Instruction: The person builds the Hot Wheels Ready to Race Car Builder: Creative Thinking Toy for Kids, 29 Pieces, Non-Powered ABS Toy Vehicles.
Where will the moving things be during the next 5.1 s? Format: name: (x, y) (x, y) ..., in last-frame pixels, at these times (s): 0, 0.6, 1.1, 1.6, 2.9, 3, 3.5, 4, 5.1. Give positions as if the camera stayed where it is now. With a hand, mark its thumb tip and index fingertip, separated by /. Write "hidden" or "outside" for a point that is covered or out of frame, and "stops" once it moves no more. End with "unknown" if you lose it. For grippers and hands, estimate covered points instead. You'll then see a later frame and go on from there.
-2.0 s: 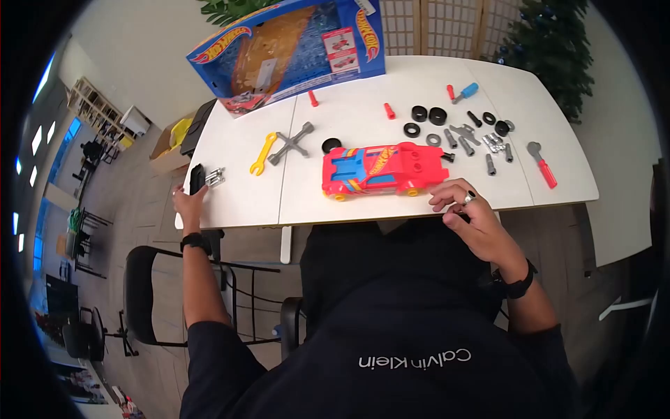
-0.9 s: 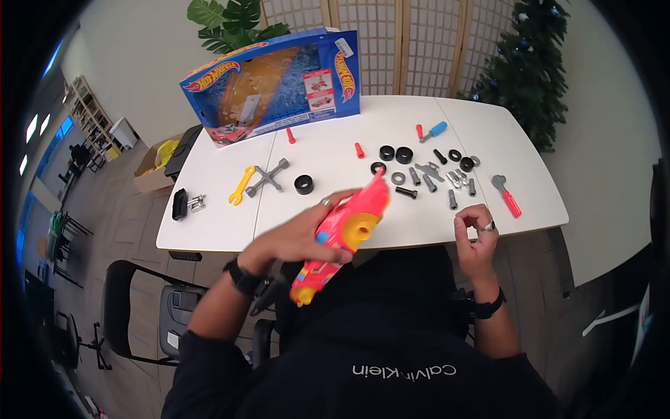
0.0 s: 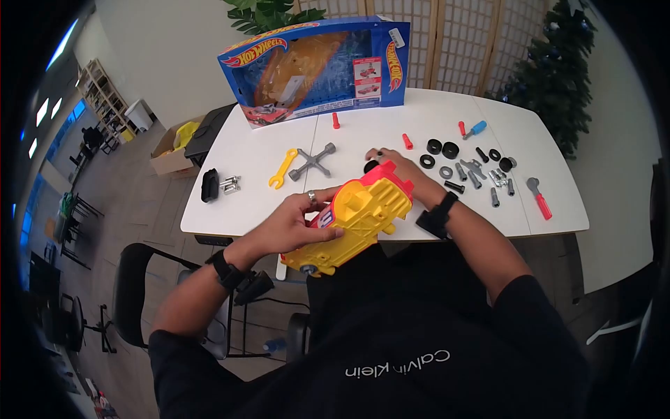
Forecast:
red and yellow toy car body: (351, 222) (406, 199) (434, 182) (416, 180) (401, 191) (403, 192) (394, 192) (404, 190) (413, 188)
black toy tire: (372, 168) (433, 184) (437, 183) (436, 180) (424, 179) (424, 179) (419, 180) (428, 185) (430, 184)
black wheel rim ring: (494, 154) (494, 154) (494, 154) (491, 151) hidden hidden hidden (421, 186) (422, 187)
left hand: (341, 233)/(349, 188) (395, 204)/(409, 175) (423, 208)/(421, 161) (429, 200)/(411, 168) (416, 196)/(411, 169) (415, 195)/(411, 166) (418, 196)/(400, 169) (414, 201)/(408, 172) (422, 205)/(412, 169)
right hand: (367, 182)/(366, 161) (422, 204)/(419, 169) (486, 166)/(491, 158) (493, 157)/(493, 149) (403, 208)/(428, 169) (402, 208)/(426, 170) (423, 197)/(410, 171) (431, 208)/(415, 193) (444, 208)/(424, 194)

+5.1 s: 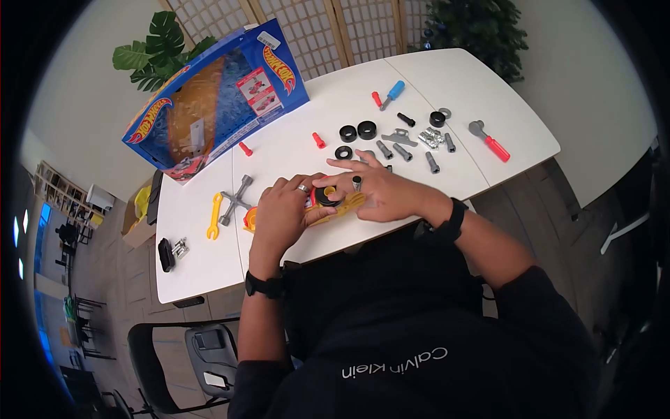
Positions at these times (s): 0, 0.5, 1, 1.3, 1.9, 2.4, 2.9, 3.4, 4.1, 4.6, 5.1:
red and yellow toy car body: (306, 209) (301, 206) (301, 208) (305, 206) (304, 205) (300, 210) (300, 211) (302, 210) (301, 208) (300, 201) (309, 191)
black toy tire: (326, 196) (325, 195) (325, 197) (328, 194) (328, 194) (328, 193) (327, 194) (329, 194) (322, 197) (319, 192) (275, 222)
black toy bolt: (379, 170) (379, 170) (379, 170) (379, 170) (350, 155) (342, 168) (334, 179) (328, 190) (322, 190) (319, 190) hidden
left hand: (336, 213)/(316, 177) (330, 212)/(316, 177) (330, 217)/(321, 177) (331, 217)/(317, 178) (333, 217)/(319, 178) (331, 215)/(308, 184) (332, 215)/(313, 183) (332, 216)/(315, 184) (331, 212)/(314, 178) (325, 214)/(307, 170) (303, 214)/(253, 172)
right hand: (362, 207)/(334, 202) (338, 209)/(335, 198) (348, 212)/(325, 200) (382, 153)/(376, 137) (365, 154)/(363, 144) (330, 186)/(331, 182) (316, 192)/(326, 176) (329, 196)/(326, 186) (331, 200)/(326, 192) (342, 174)/(360, 140) (358, 212)/(355, 166)

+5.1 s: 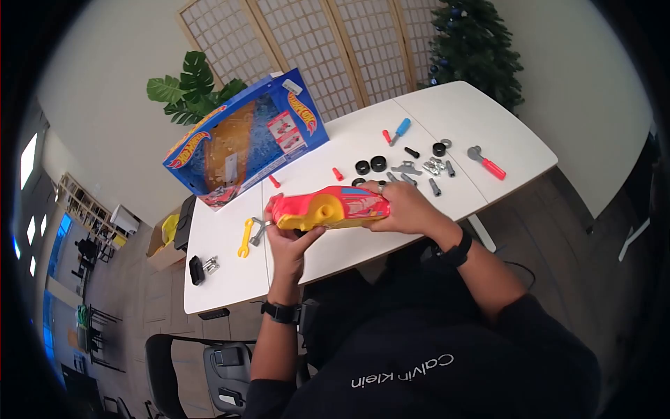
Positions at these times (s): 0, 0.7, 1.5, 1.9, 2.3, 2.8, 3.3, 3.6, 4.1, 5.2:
red and yellow toy car body: (328, 208) (340, 223) (350, 224) (348, 224) (346, 225) (351, 224) stops
black toy tire: (300, 233) (336, 248) (336, 248) (333, 250) stops
black toy tire: (378, 163) (378, 163) (376, 163) (326, 194) (318, 229) stops
left hand: (323, 225)/(283, 194) (332, 242)/(301, 215) (333, 245)/(305, 224) (333, 246)/(305, 223) (333, 245)/(305, 223) stops
right hand: (367, 225)/(364, 188) (378, 226)/(371, 198) (380, 170)/(375, 154) (336, 203)/(324, 179) (332, 242)/(323, 223) (337, 253)/(319, 213) (343, 257)/(325, 214) (408, 162)/(416, 155) (412, 179)/(420, 175) (415, 186)/(419, 177)

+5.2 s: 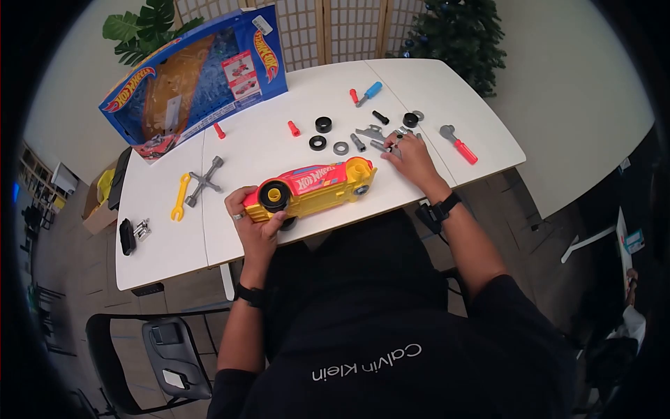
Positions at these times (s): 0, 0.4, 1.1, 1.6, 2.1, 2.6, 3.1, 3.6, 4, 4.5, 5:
red and yellow toy car body: (311, 189) (310, 189) (310, 190) (310, 191) (310, 189) (309, 190) (307, 191) (298, 199) (307, 187) stops
black toy bolt: (380, 117) (380, 117) (288, 138) (346, 94) (361, 105) (373, 115) stops
black wheel rim ring: (317, 142) (317, 142) (317, 142) (317, 142) (317, 142) (316, 140) (269, 165) (268, 194) (270, 198) (278, 194) (278, 193)
right hand: (383, 154)/(388, 145) (388, 112)/(394, 108) (305, 132)/(293, 124) (350, 99)/(349, 86) (375, 121)/(377, 113) (322, 142)/(309, 134) (285, 175)/(263, 154) (297, 195)/(260, 187) (305, 216)/(260, 196) (313, 169)/(284, 151) (376, 115)/(384, 109)

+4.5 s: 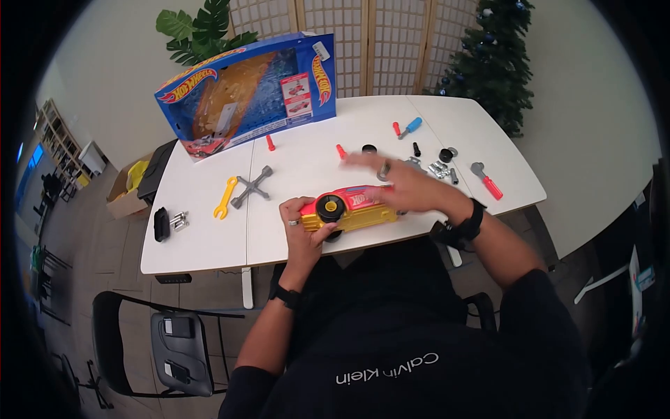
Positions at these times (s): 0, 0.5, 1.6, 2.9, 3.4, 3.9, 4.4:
black toy bolt: (417, 149) (416, 144) (329, 205) hidden hidden hidden hidden
right hand: (368, 187)/(345, 168) (416, 148)/(423, 143) (350, 194)/(350, 186) (332, 199)/(328, 189) (336, 203)/(332, 194) (328, 217)/(335, 206) (326, 213)/(342, 201)

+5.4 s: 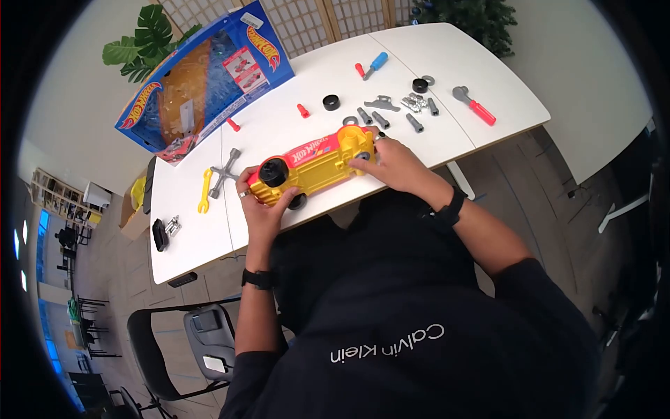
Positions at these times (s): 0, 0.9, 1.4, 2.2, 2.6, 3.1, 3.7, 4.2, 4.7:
red and yellow toy car body: (314, 166) (310, 169) (308, 163) (302, 168) (289, 176) (287, 177) stops
black toy tire: (297, 201) (283, 198) hidden hidden hidden hidden hidden hidden hidden
black toy tire: (274, 172) (265, 181) (255, 172) (257, 171) (244, 181) stops
black toy bolt: (272, 172) hidden hidden hidden hidden hidden hidden hidden (246, 180)
black wheel rim ring: (273, 172) (264, 181) (261, 177) (257, 171) (244, 181) stops
black toy tire: (331, 102) (331, 102) (331, 102) (331, 102) (331, 102) (331, 102) (321, 145) (327, 154) (327, 153)
left hand: (295, 187)/(259, 165) (289, 198)/(266, 158) (342, 176)/(315, 142) (334, 182)/(313, 143) (315, 187)/(299, 151) (314, 186)/(299, 151) (313, 183)/(298, 148) (314, 185)/(298, 149) (336, 164)/(309, 145)
right hand: (352, 160)/(366, 135) (342, 178)/(363, 144) (343, 178)/(361, 147) (339, 177)/(362, 150) (361, 139)/(368, 134) (345, 100)/(339, 88) (327, 155)/(312, 132) (332, 168)/(322, 140) (355, 125)/(342, 116)

